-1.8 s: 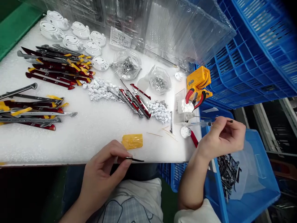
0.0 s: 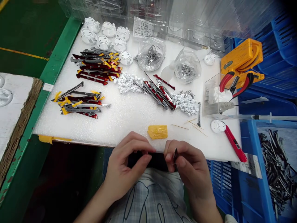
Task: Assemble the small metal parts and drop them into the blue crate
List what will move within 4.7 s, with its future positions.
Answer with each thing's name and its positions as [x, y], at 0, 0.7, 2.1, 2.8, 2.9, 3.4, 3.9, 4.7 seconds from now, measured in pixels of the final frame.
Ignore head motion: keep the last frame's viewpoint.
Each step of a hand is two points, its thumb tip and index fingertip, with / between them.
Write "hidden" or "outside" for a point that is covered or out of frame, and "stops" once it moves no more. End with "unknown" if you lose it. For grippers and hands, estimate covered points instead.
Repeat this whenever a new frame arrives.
dark slim metal part: [175, 157] [156, 156] [165, 159] [159, 166] [157, 169] [150, 165] [148, 167] [148, 167]
left hand: [153, 151]/[159, 153] [155, 146]/[153, 154] [79, 157]/[75, 180] [151, 169]/[147, 162] [159, 169]/[158, 167] [151, 159]/[153, 166] [149, 163]/[150, 172] [153, 162]/[148, 173]
right hand: [174, 159]/[167, 162] [171, 152]/[155, 156] [164, 147]/[160, 170] [158, 153]/[153, 174] [157, 155]/[154, 176] [153, 165]/[145, 165] [150, 165]/[144, 167] [150, 164]/[141, 172]

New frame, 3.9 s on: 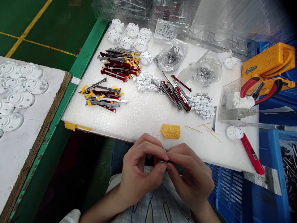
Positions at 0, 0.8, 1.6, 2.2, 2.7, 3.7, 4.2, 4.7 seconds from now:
dark slim metal part: [164, 162] [164, 162] [174, 165] [179, 164] [186, 162] [218, 167] hidden hidden
left hand: [165, 158]/[167, 166] [169, 157]/[165, 166] [177, 163]/[175, 167] [168, 155]/[163, 164] [162, 154]/[163, 160] [167, 155]/[175, 152] [166, 146]/[171, 150] [167, 147]/[169, 150]
right hand: [164, 161]/[161, 161] [164, 160]/[158, 165] [169, 160]/[164, 164] [175, 163]/[179, 159] [189, 162]/[187, 163] [220, 159]/[221, 163] unknown

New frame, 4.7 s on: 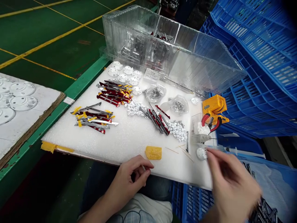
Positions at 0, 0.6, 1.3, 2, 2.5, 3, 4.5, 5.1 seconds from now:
red slim metal part: [163, 111] [161, 111] [158, 164] [168, 173] [166, 173] [167, 175] [143, 160] [142, 160]
wooden toothpick: [172, 151] [172, 151] [172, 151] [172, 151] [172, 151] [172, 151] [173, 153] [161, 152]
left hand: [151, 169]/[153, 172] [147, 169]/[150, 172] [155, 161]/[157, 163] [163, 168]/[169, 173] [164, 172]/[170, 175] [161, 172]/[168, 176] [145, 159]/[149, 164] [145, 158]/[148, 163]
right hand: [205, 157]/[206, 152] [169, 116]/[168, 118] [160, 166]/[157, 172] [168, 172]/[169, 172] [166, 173]/[169, 177] [166, 175]/[170, 175] [173, 152]/[170, 154] [162, 151]/[159, 151]

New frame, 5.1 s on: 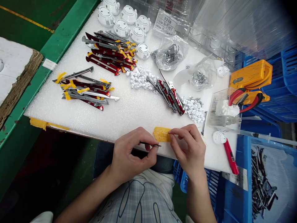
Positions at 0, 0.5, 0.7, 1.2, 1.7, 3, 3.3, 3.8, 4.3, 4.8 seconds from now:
long needle applicator: hidden hidden hidden hidden hidden hidden hidden hidden [247, 126] [256, 117]
wooden toothpick: [171, 134] [172, 133] [171, 133] [171, 132] [175, 135] [171, 142] [170, 142] [180, 128] stops
right hand: [172, 133]/[168, 133] [173, 132]/[169, 133] [172, 132]/[169, 134] [172, 132]/[168, 133] [177, 134]/[174, 135] [175, 140]/[172, 141] [176, 140]/[171, 141] [182, 129]/[180, 127] [240, 129]/[253, 129] [259, 116]/[254, 120]

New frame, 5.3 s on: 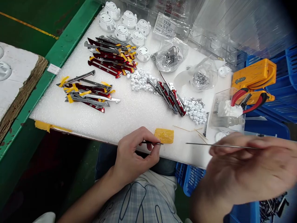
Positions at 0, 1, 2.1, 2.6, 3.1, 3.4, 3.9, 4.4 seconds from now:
red slim metal part: [151, 142] [151, 143] [151, 142] [149, 145] [149, 159] [156, 166] [164, 168] [166, 172]
long needle applicator: [227, 146] [199, 143] [277, 131] [251, 124] stops
left hand: [154, 142]/[159, 148] [153, 142]/[158, 147] [152, 140]/[160, 145] [153, 145]/[158, 151] [158, 156]/[159, 168] [160, 160]/[161, 172] [178, 172]/[173, 174] [181, 176]/[175, 178]
right hand: [271, 145]/[245, 148] [225, 138]/[210, 144] outside unknown

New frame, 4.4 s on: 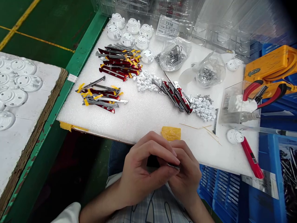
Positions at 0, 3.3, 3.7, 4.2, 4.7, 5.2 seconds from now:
red slim metal part: [172, 165] [166, 154] [176, 158] [179, 160] [171, 164] [183, 172]
left hand: [185, 167]/[180, 170] [166, 155]/[165, 153] [178, 157]/[174, 159] [188, 160]/[183, 164] [180, 163]/[173, 173] [194, 174]/[191, 177]

